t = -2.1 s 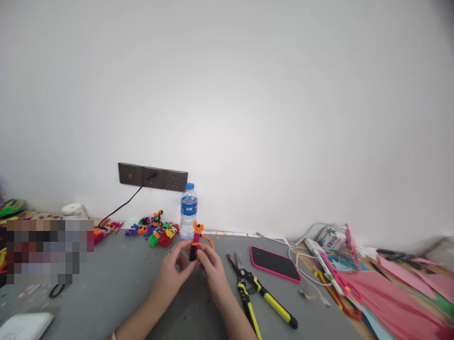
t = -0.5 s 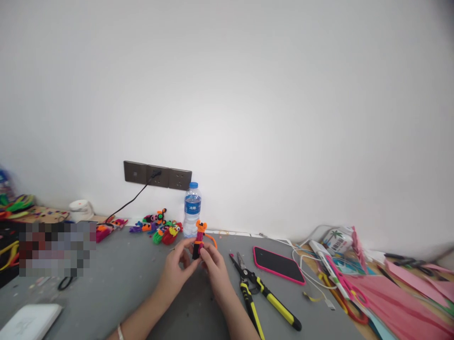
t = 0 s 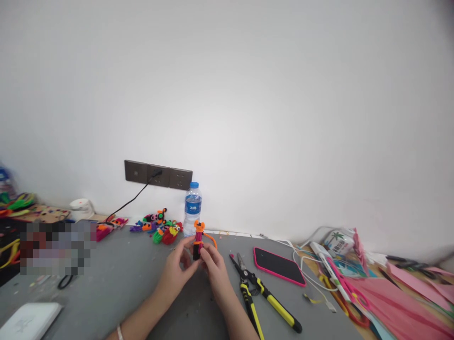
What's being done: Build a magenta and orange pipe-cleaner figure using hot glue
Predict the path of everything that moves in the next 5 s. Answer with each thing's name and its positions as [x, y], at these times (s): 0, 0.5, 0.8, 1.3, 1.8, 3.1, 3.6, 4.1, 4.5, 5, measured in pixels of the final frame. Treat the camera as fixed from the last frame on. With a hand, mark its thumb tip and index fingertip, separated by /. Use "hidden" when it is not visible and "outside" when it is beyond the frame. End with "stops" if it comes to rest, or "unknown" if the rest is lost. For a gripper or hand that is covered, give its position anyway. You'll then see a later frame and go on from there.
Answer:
magenta and orange pipe-cleaner figure: [199, 239] [199, 239] [199, 239] [200, 239] [201, 239] [186, 228] [198, 239] [204, 240] stops
left hand: [198, 258]/[196, 238] [199, 258]/[196, 240] [198, 257]/[197, 240] [198, 257]/[198, 240] [198, 257]/[198, 240] [190, 244]/[188, 243] [198, 252]/[195, 248] [197, 254]/[194, 252] [193, 258]/[193, 252] [193, 258]/[194, 253]

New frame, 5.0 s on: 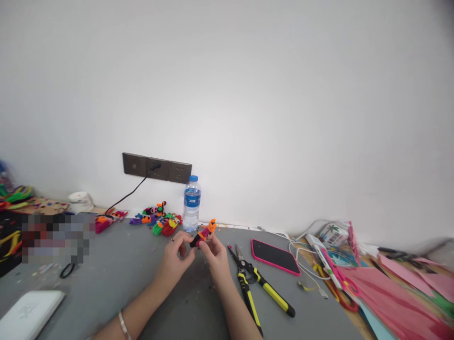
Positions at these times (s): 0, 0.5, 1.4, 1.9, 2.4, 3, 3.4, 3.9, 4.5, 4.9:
magenta and orange pipe-cleaner figure: [204, 233] [204, 234] [204, 232] [201, 229] [199, 225] [195, 225] [197, 225] [201, 229] [205, 232] [206, 233]
left hand: [192, 249]/[193, 244] [192, 247]/[193, 244] [190, 247]/[192, 245] [193, 242]/[192, 238] [194, 240]/[193, 236] [195, 240]/[193, 236] [195, 240]/[195, 237] [195, 243]/[192, 241] [193, 247]/[194, 243] [192, 246]/[194, 244]

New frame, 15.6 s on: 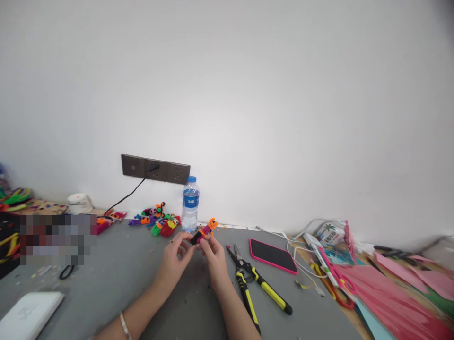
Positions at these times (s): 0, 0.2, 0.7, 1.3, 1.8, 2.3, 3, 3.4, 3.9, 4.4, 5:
magenta and orange pipe-cleaner figure: [205, 231] [205, 231] [205, 231] [205, 232] [205, 232] [206, 233] [200, 228] [191, 221] [193, 222] [206, 233] [208, 234]
left hand: [195, 245]/[194, 240] [194, 245]/[195, 240] [193, 244]/[193, 242] [191, 243]/[193, 239] [191, 244]/[192, 242] [190, 244]/[192, 241] [191, 240]/[188, 237] [187, 233]/[182, 233] [189, 236]/[185, 233] [199, 245]/[197, 242] [200, 245]/[198, 244]
right hand: [201, 238]/[200, 241] [200, 239]/[199, 240] [200, 239]/[198, 240] [200, 239]/[198, 241] [200, 239]/[200, 244] [200, 239]/[201, 245] [201, 238]/[197, 241] [203, 237]/[196, 240] [209, 234]/[205, 233] [211, 234]/[207, 231] [210, 234]/[207, 238]

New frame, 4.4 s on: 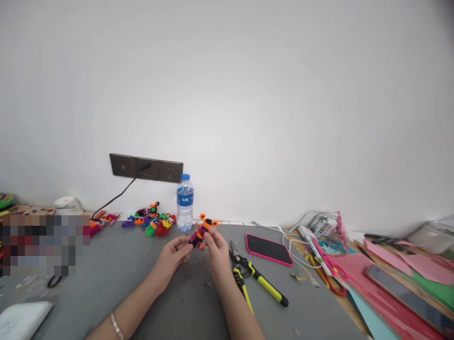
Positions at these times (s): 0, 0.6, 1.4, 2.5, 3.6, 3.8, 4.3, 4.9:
magenta and orange pipe-cleaner figure: [201, 231] [203, 232] [202, 233] [199, 231] [207, 242] [203, 245] [197, 250] [199, 249]
left hand: [194, 244]/[192, 241] [194, 244]/[193, 243] [193, 242]/[190, 241] [190, 240]/[187, 240] [180, 230]/[187, 241] [186, 235]/[188, 241] [186, 236]/[188, 240] [179, 231]/[185, 234]
right hand: [205, 233]/[202, 230] [205, 232]/[202, 236] [202, 233]/[202, 237] [203, 233]/[200, 237] [214, 228]/[210, 234] [207, 231]/[202, 232] [199, 236]/[194, 238] [202, 234]/[198, 234]

